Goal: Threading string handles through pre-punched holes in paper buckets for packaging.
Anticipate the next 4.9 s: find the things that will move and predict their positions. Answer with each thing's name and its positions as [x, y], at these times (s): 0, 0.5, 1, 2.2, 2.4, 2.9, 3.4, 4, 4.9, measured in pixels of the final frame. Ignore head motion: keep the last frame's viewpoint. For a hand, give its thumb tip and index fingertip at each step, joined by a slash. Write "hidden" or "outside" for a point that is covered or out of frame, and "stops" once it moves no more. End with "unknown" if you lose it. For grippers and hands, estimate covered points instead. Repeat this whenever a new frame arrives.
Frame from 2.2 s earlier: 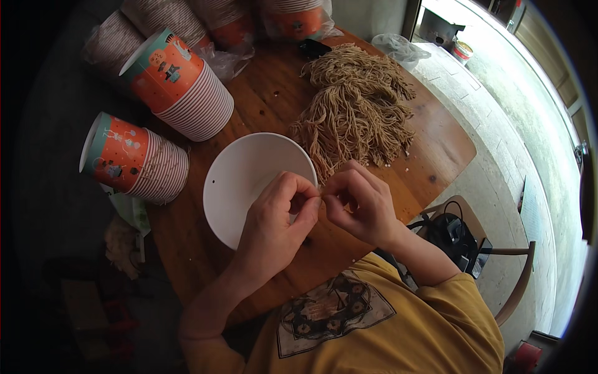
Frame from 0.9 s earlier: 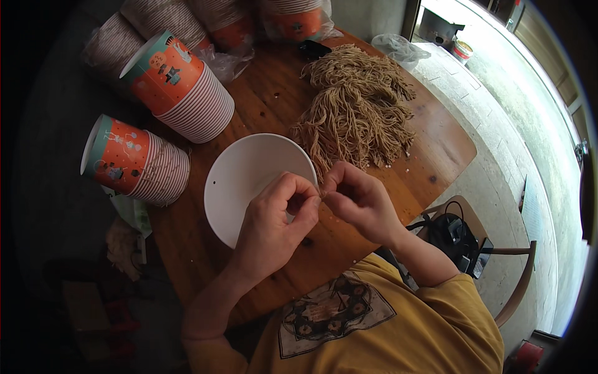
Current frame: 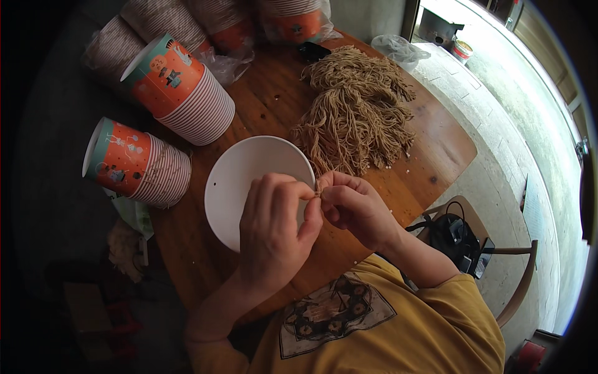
left hand: [308, 198]/[305, 193] [302, 203]/[297, 197] [303, 201]/[304, 193] [304, 191]/[304, 197] [302, 190]/[303, 198] [304, 189]/[306, 201] [310, 197]/[308, 196] [310, 193]/[308, 197] [302, 184]/[309, 194]
right hand: [326, 189]/[324, 195] [324, 189]/[323, 194] [322, 190]/[321, 196] [317, 202]/[321, 197] [318, 206]/[322, 200] [325, 199]/[327, 189] [320, 201]/[327, 192] [324, 200]/[327, 195] [324, 195]/[325, 188]

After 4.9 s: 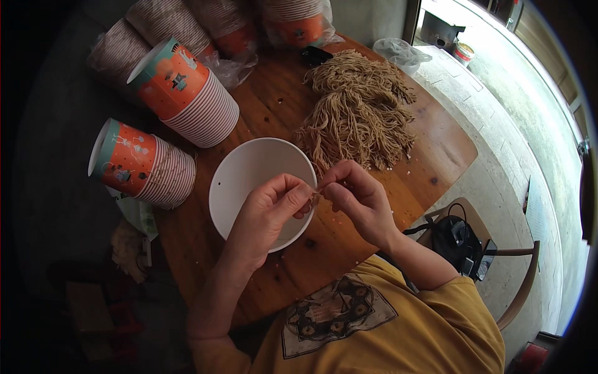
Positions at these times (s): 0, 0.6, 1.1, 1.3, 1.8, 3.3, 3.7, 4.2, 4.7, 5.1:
tan string handle: [316, 194] [308, 189] [315, 190] [318, 192] [320, 185] [312, 177] [315, 181] [314, 174] [327, 173] [314, 178]
left hand: [304, 184]/[311, 194] [289, 173]/[297, 186] [291, 182]/[303, 185] [308, 190]/[317, 183] [312, 185]/[313, 177] [304, 175]/[310, 174] [305, 176]/[311, 175] [311, 178]/[317, 179] [325, 189]/[326, 180] [306, 178]/[312, 180]
right hand: [326, 194]/[326, 189] [324, 199]/[327, 194] [324, 198]/[328, 191] [326, 198]/[329, 191] [335, 188]/[338, 175] [326, 208]/[326, 198] [369, 168]/[368, 170] [360, 165]/[365, 163] [347, 173]/[340, 162] [350, 174]/[333, 138]

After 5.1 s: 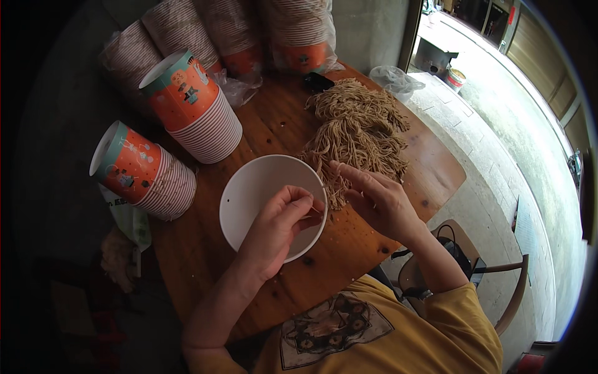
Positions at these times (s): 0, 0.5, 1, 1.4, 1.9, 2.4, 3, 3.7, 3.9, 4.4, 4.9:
white paper bucket with punched holes: [272, 208] [265, 208] [273, 207] [277, 208] [280, 209] [281, 210] [281, 210] [285, 211] [283, 211] [284, 217] [287, 216]
tan string handle: [318, 198] [306, 175] [321, 178] [330, 187] [332, 184] [335, 194] [337, 200] [334, 207] [334, 211] [335, 213] [340, 212]
left hand: [311, 198]/[315, 201] [295, 175]/[299, 182] [325, 196]/[328, 197] [329, 188]/[332, 191] [331, 190]/[333, 193] [331, 198]/[333, 195] [330, 212]/[329, 199] [330, 202]/[329, 190] [327, 199]/[332, 191] [340, 224]/[339, 207] [340, 216]/[340, 212]
right hand: [350, 196]/[337, 163] [348, 198]/[332, 166] [339, 172]/[324, 161] [338, 208]/[335, 197] [354, 189]/[346, 189] [338, 224]/[340, 231] [348, 201]/[349, 195] [341, 204]/[343, 195] [341, 203]/[343, 199] [344, 209]/[344, 212] [344, 208]/[345, 209]

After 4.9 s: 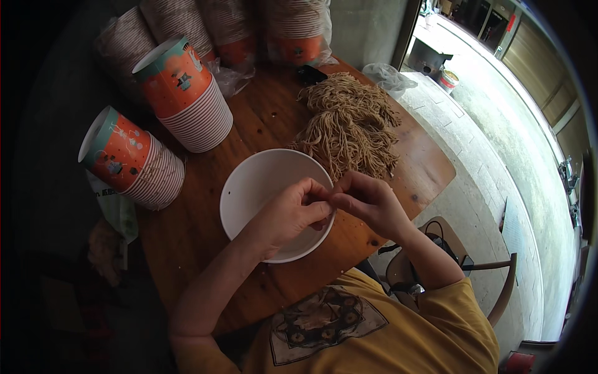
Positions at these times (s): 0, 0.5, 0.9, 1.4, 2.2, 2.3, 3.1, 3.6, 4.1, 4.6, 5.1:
white paper bucket with punched holes: [277, 205] [278, 204] [278, 204] [285, 208] [238, 221] [233, 222] [234, 222] [237, 220] [240, 221] [241, 222] [246, 222]
tan string handle: [331, 201] [337, 199] [335, 214] [341, 230] [293, 233] [284, 233] [281, 228] [286, 228] [291, 220] [291, 218] [294, 213]
left hand: [331, 206]/[331, 202] [335, 202]/[332, 200] [330, 209]/[331, 205] [346, 235]/[337, 223] [289, 230]/[292, 227] [280, 234]/[282, 226] [278, 225]/[282, 217] [280, 224]/[283, 215] [289, 224]/[286, 219] [283, 213]/[282, 213] [286, 208]/[290, 211]
right hand: [335, 198]/[336, 199] [343, 195]/[343, 195] [342, 201]/[342, 206] [349, 224]/[352, 228] [296, 227]/[303, 226] [285, 228]/[291, 223] [287, 228]/[289, 223] [291, 223]/[289, 222] [299, 215]/[299, 220] [300, 212]/[295, 215] [300, 214]/[299, 215]

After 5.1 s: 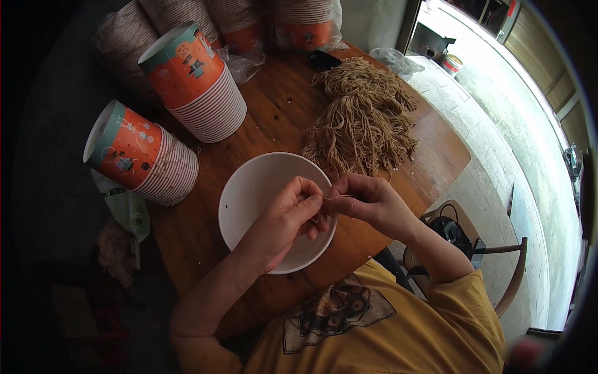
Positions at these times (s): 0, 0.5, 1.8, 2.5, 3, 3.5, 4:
white paper bucket with punched holes: [277, 212] [283, 211] [285, 200] [286, 201] stops
tan string handle: [326, 200] [338, 205] [331, 213] [337, 215] stops
left hand: [318, 195]/[321, 198] [332, 211]/[332, 209] [324, 219]/[325, 203] [332, 215]/[329, 209] [325, 218]/[327, 202] [336, 220]/[343, 203] [337, 215]/[335, 202]
right hand: [334, 201]/[331, 202] [343, 200]/[336, 200] [337, 219]/[343, 215] [343, 222]/[345, 216] [346, 218]/[351, 216] stops

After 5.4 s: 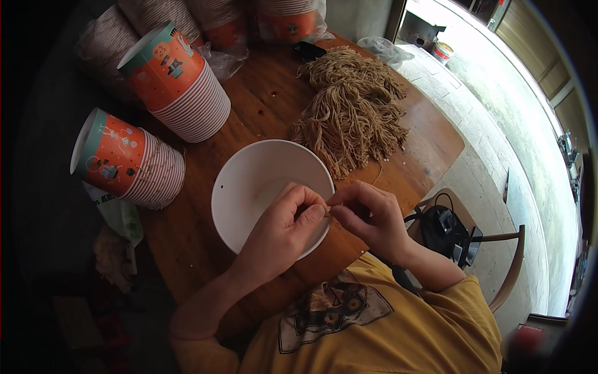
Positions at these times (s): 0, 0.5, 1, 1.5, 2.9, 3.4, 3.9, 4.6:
left hand: [320, 207]/[320, 210] [318, 205]/[325, 213] [325, 212]/[326, 218] [321, 205]/[328, 217] [320, 209]/[326, 213] [326, 204]/[326, 197] [316, 202]/[315, 200] [317, 204]/[311, 196]
right hand: [337, 211]/[337, 203] [336, 214]/[333, 204] [336, 212]/[337, 206] [338, 206]/[336, 206] [335, 195]/[332, 196] [345, 189]/[339, 192] [343, 196]/[339, 196] [340, 204]/[340, 201]

